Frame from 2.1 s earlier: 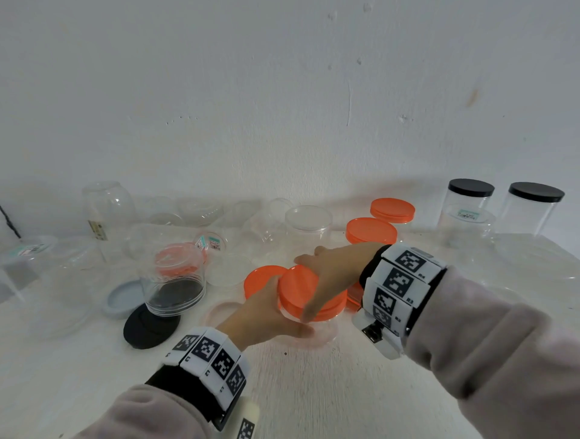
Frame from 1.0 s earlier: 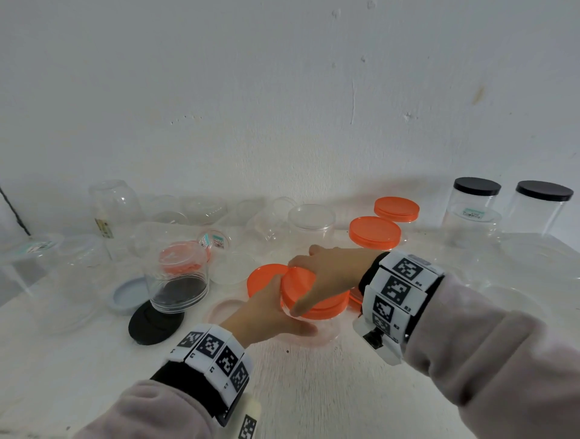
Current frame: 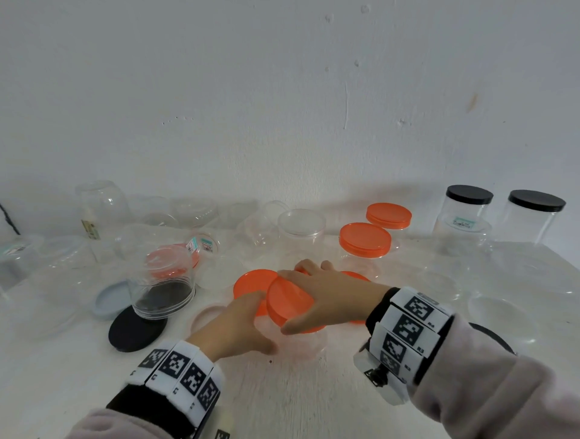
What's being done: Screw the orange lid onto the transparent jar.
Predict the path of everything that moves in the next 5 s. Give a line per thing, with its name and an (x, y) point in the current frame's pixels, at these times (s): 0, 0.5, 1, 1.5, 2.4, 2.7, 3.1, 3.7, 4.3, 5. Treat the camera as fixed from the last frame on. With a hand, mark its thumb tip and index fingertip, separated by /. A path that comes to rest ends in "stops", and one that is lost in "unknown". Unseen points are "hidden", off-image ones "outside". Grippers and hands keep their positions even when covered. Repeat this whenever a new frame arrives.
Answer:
orange lid: (295, 303) (357, 185) (341, 187) (338, 210) stops
short transparent jar: (299, 339) (322, 210) (338, 214) (335, 232) stops
pale pink lid: (208, 319) (225, 315) (227, 311) (227, 313) (227, 313) (227, 314) (227, 313) (226, 292) (227, 289) (206, 276)
tall transparent jar: (264, 225) (264, 225) (264, 225) (264, 225) (264, 225) (264, 225) (250, 226) (241, 210) (258, 234) (277, 255)
left hand: (280, 344)/(270, 287) (245, 336)/(225, 295) (246, 332)/(227, 296) (246, 332)/(231, 294) (246, 331)/(228, 294) (247, 332)/(229, 294) (246, 331)/(228, 294) (245, 299)/(217, 278) (247, 289)/(221, 270) (230, 267)/(214, 257)
right hand: (280, 329)/(276, 270) (346, 207)/(347, 159) (324, 202)/(334, 168) (323, 227)/(324, 197) (251, 249)/(233, 230) (256, 245)/(235, 230) (248, 258)/(232, 225) (234, 208)/(257, 177) (287, 228)/(289, 219) (307, 240)/(290, 257)

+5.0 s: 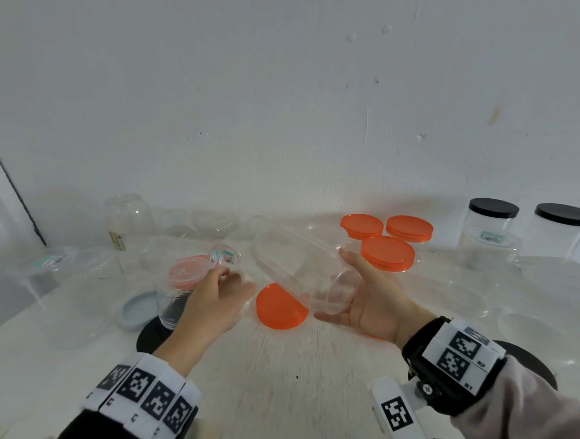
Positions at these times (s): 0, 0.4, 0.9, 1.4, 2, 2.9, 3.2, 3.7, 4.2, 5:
pale pink lid: (237, 290) (225, 271) (239, 244) (274, 253) (324, 268) (325, 280) (318, 277) stops
tall transparent jar: (304, 269) (301, 284) (300, 307) (328, 320) (324, 331) (325, 343) (319, 336) (321, 334) stops
left hand: (258, 280)/(239, 270) (240, 259)/(228, 248) (261, 233)/(235, 218) (299, 254)/(279, 230) (352, 279)/(324, 233) (332, 339)/(322, 264) (333, 334)/(316, 266) (339, 326)/(315, 260) stops
right hand: (335, 255)/(316, 271) (325, 288)/(308, 296) (325, 369)/(311, 311) (347, 380)/(321, 317) (318, 346)/(318, 272) (323, 309)/(304, 244) (318, 307)/(285, 256) (309, 310)/(283, 254) (308, 306)/(286, 255) (296, 298)/(289, 250)

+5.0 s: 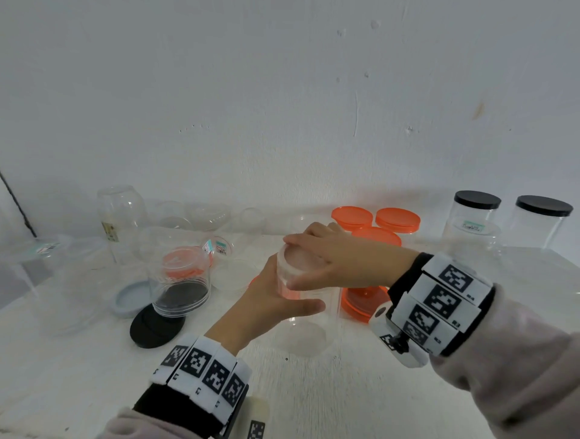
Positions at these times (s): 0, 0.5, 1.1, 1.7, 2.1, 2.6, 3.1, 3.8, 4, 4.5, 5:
pale pink lid: (304, 261) (305, 258) (312, 258) (311, 256) (271, 188) (276, 196) (278, 191) (284, 191) stops
tall transparent jar: (307, 310) (307, 310) (311, 305) (312, 309) (268, 230) (274, 230) (276, 224) (287, 223) stops
clear plastic lid: hidden hidden hidden (332, 294) (332, 294) (332, 294) (332, 294) (333, 293) (332, 292) (311, 289) (309, 265)
wide transparent jar: (536, 276) (536, 276) (536, 276) (536, 276) (536, 276) (536, 276) (536, 276) (536, 276) (541, 288) (533, 277) (450, 273)
left hand: (326, 307)/(303, 247) (327, 305)/(302, 251) (320, 317)/(298, 262) (321, 306)/(298, 257) (290, 217)/(252, 186) (288, 217)/(253, 197) (292, 210)/(251, 180) (353, 325)/(345, 265) (355, 324)/(341, 265) (319, 311)/(305, 253) (328, 285)/(295, 237)
right hand: (285, 281)/(279, 237) (281, 277)/(284, 231) (324, 287)/(321, 235) (514, 276)/(533, 262) (517, 282)/(532, 259) (517, 283)/(531, 259) (518, 283)/(531, 258) (516, 282)/(531, 257) (509, 291)/(539, 253) (513, 284)/(526, 254) (478, 273)/(460, 290)

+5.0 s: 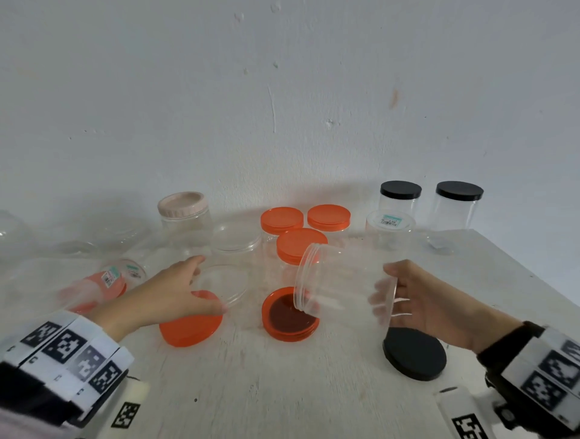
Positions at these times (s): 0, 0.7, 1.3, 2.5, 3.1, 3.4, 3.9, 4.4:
clear plastic lid: (220, 284) (253, 263) (284, 250) (346, 300) (336, 303) (338, 306) (339, 303) (341, 303)
wide transparent jar: (344, 288) (342, 289) (339, 318) (347, 337) (334, 351) (338, 352) stops
left hand: (231, 310)/(208, 253) (257, 269)/(241, 251) (295, 252)/(274, 239) (361, 339)/(333, 257) (348, 358)/(331, 282) (351, 355)/(330, 280) (352, 353)/(328, 279) (354, 350)/(328, 279)
right hand: (382, 279)/(375, 293) (371, 300)/(347, 313) (361, 364)/(346, 310) (351, 365)/(341, 284) (341, 344)/(305, 265) (348, 341)/(299, 281) (338, 344)/(304, 285) (321, 336)/(306, 285)

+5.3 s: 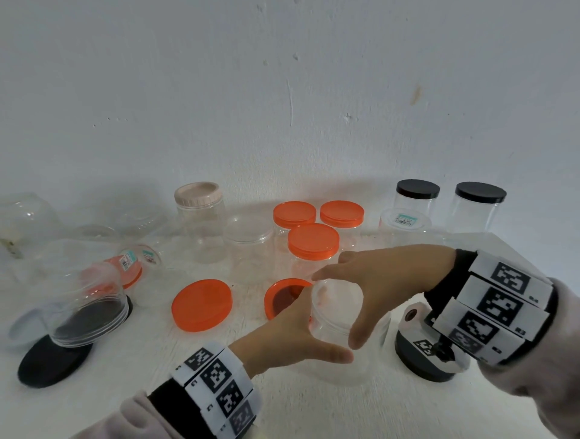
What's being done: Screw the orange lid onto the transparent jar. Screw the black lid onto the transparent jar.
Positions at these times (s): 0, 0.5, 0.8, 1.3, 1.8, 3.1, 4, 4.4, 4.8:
clear plastic lid: (344, 305) (346, 306) (348, 306) (338, 319) (201, 311) (160, 286) stops
wide transparent jar: (345, 350) (346, 355) (347, 357) (335, 371) (209, 358) (168, 327) stops
black lid: (421, 362) (421, 362) (421, 362) (421, 362) (421, 362) (454, 357) (391, 231) (447, 226) (461, 244)
slim transparent jar with label: (403, 229) (403, 229) (403, 229) (397, 253) (396, 254) (450, 261) (449, 265) (417, 295) (425, 301)
left hand: (360, 350)/(339, 277) (357, 356)/(338, 280) (356, 357)/(339, 280) (338, 374)/(330, 287) (201, 374)/(198, 298) (440, 370)/(428, 314) (378, 230)/(355, 219) (427, 253)/(400, 212) (440, 273)/(417, 219)
right hand: (343, 346)/(306, 279) (333, 345)/(314, 269) (337, 339)/(318, 270) (376, 233)/(386, 208) (381, 240)/(387, 212) (460, 265)/(491, 251) (423, 314)/(422, 286) (407, 342)/(404, 288) (409, 314)/(408, 253)

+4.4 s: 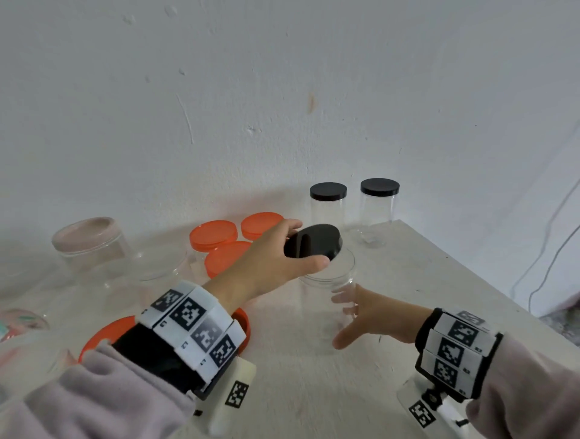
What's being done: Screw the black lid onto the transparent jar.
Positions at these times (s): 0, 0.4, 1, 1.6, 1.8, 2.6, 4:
black lid: (313, 243) (330, 256) (328, 262) stops
slim transparent jar with label: (327, 301) (329, 310) (327, 317) stops
left hand: (327, 259)/(306, 220) (344, 276)/(321, 224) (341, 302)/(316, 248) (346, 300)/(318, 249) stops
right hand: (332, 347)/(326, 291) (327, 320)/(321, 258) (335, 289)/(321, 222) (328, 291)/(291, 256) (306, 288)/(304, 253) (314, 292)/(305, 251) (335, 293)/(295, 255)

